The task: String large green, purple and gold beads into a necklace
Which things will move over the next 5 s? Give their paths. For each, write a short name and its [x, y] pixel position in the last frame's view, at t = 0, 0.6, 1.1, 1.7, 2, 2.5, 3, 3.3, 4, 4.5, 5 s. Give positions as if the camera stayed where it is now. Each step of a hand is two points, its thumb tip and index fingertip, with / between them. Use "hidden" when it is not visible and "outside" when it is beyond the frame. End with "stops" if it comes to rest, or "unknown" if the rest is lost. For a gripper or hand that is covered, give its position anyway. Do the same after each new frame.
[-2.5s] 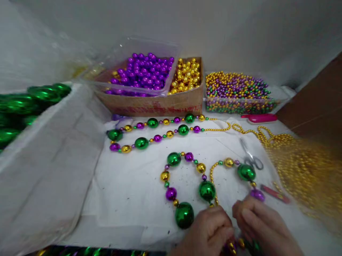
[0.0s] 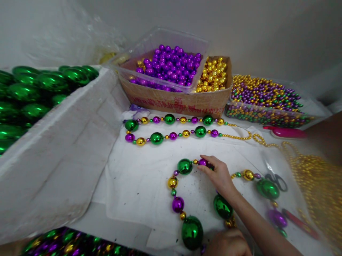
green, purple and gold bead necklace: [222, 206] [226, 201] [231, 203] [237, 195] [235, 189] [239, 192] [238, 201] [251, 212] [238, 209] [235, 232] [250, 232]
left hand: outside [252, 246]/outside [252, 242]/outside [236, 209]/[237, 223] [228, 202]/[230, 213] [241, 219]/[243, 239] outside outside outside outside outside
right hand: [199, 165]/[198, 157] [212, 158]/[211, 147] [259, 249]/outside [267, 212]/[273, 229] [265, 207]/[268, 223] [273, 215]/[282, 237] [285, 237]/[284, 255] outside [285, 245]/outside [294, 217]/[307, 247] [283, 223]/[292, 240]

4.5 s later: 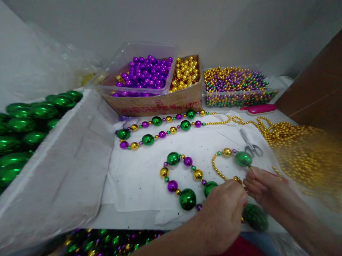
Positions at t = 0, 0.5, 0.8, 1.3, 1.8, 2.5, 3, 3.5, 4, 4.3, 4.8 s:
green, purple and gold bead necklace: [211, 188] [213, 181] [214, 175] [226, 198] [226, 146] [223, 172] [223, 161] [206, 168] [204, 175] [202, 172] [205, 166]
left hand: [241, 194]/[243, 207] [248, 245]/outside [239, 206]/[238, 218] [231, 177]/[228, 188] [212, 117]/[210, 129] [221, 176]/[220, 187] [208, 168]/[207, 175] [200, 179]/[204, 187] [200, 177]/[198, 187] [194, 173]/[191, 178] [192, 172]/[192, 178]
right hand: [251, 167]/[260, 184] [237, 170]/[246, 181] [239, 168]/[246, 180] [240, 175]/[250, 188] [244, 102]/[242, 119] [231, 170]/[238, 182] [238, 158]/[241, 171] [209, 161]/[208, 171] [208, 165]/[210, 174] [215, 162]/[214, 170] [218, 158]/[216, 169]

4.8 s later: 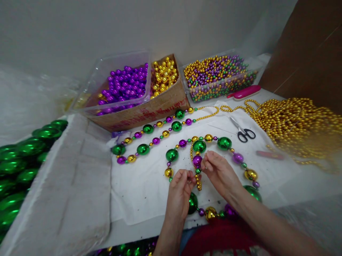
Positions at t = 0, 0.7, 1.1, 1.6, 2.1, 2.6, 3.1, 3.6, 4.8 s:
green, purple and gold bead necklace: [198, 163] [201, 162] [204, 166] [204, 167] [210, 184] [210, 186] [209, 185] [207, 184] [197, 136]
left hand: [188, 171]/[189, 177] [191, 171]/[195, 178] [192, 172]/[193, 180] [197, 177]/[202, 188] [210, 178]/[208, 191] [203, 160]/[202, 168] [202, 172]/[199, 174] [210, 177]/[206, 183] [163, 133]/[164, 144]
right hand: [208, 152]/[208, 163] [207, 157]/[208, 167] [216, 158]/[218, 169] [214, 158]/[217, 167] [210, 162]/[216, 171] [226, 160]/[228, 172] [209, 173]/[214, 179] [211, 169]/[212, 175] [186, 86]/[165, 50]

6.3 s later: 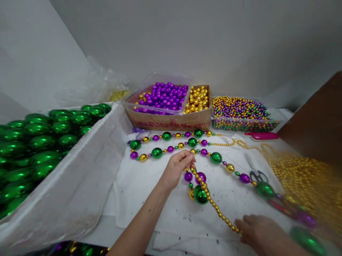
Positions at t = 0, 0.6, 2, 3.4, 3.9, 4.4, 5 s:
green, purple and gold bead necklace: [206, 188] [218, 185] [216, 197] [213, 199] stops
left hand: [194, 156]/[194, 162] [216, 200]/[214, 212] [222, 211]/[217, 213] [214, 205]/[214, 210] [214, 204]/[212, 197] [218, 211]/[217, 214] [216, 195]/[213, 200]
right hand: [244, 239]/[238, 238] [230, 210]/[230, 219] [219, 196]/[217, 202] [215, 211]/[215, 214] [216, 214]/[214, 219] [220, 209]/[221, 215] [225, 214]/[215, 210]

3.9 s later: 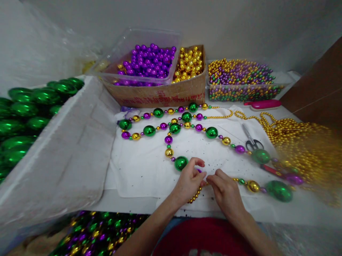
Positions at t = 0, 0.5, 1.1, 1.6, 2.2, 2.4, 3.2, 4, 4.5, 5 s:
left hand: [206, 173]/[204, 167] [210, 179]/[209, 181] [208, 166]/[205, 170] [205, 164]/[205, 167] [217, 181]/[217, 180] [211, 176]/[211, 180] [210, 173]/[206, 172] [204, 165]/[208, 167] [203, 164]/[205, 167] [202, 166]/[202, 170]
right hand: [209, 181]/[207, 186] [212, 177]/[213, 182] [216, 181]/[208, 178] [210, 183]/[211, 188] [218, 180]/[215, 180] [213, 179]/[214, 182] [208, 179]/[207, 177] [209, 167]/[206, 166] [212, 167]/[211, 170] [221, 165]/[221, 167]

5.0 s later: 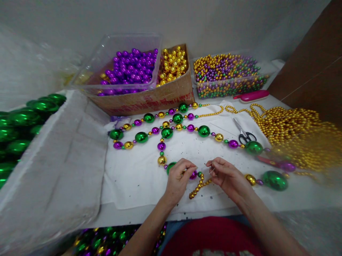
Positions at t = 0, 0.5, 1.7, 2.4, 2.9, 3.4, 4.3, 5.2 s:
green, purple and gold bead necklace: [199, 173] [199, 175] [194, 172] [189, 178] [192, 177] [195, 171] [196, 167] [192, 166]
left hand: [195, 168]/[196, 171] [183, 171]/[182, 182] [181, 176]/[177, 185] [176, 182]/[173, 193] [181, 177]/[179, 188] [204, 180]/[203, 180] [200, 177]/[199, 175] [192, 176]/[198, 173]
right hand: [214, 164]/[214, 166] [218, 171]/[222, 176] [215, 177]/[220, 184] [209, 190]/[213, 195] [213, 181]/[216, 186] [199, 168]/[200, 174] [203, 175]/[199, 174] [196, 172]/[192, 173]

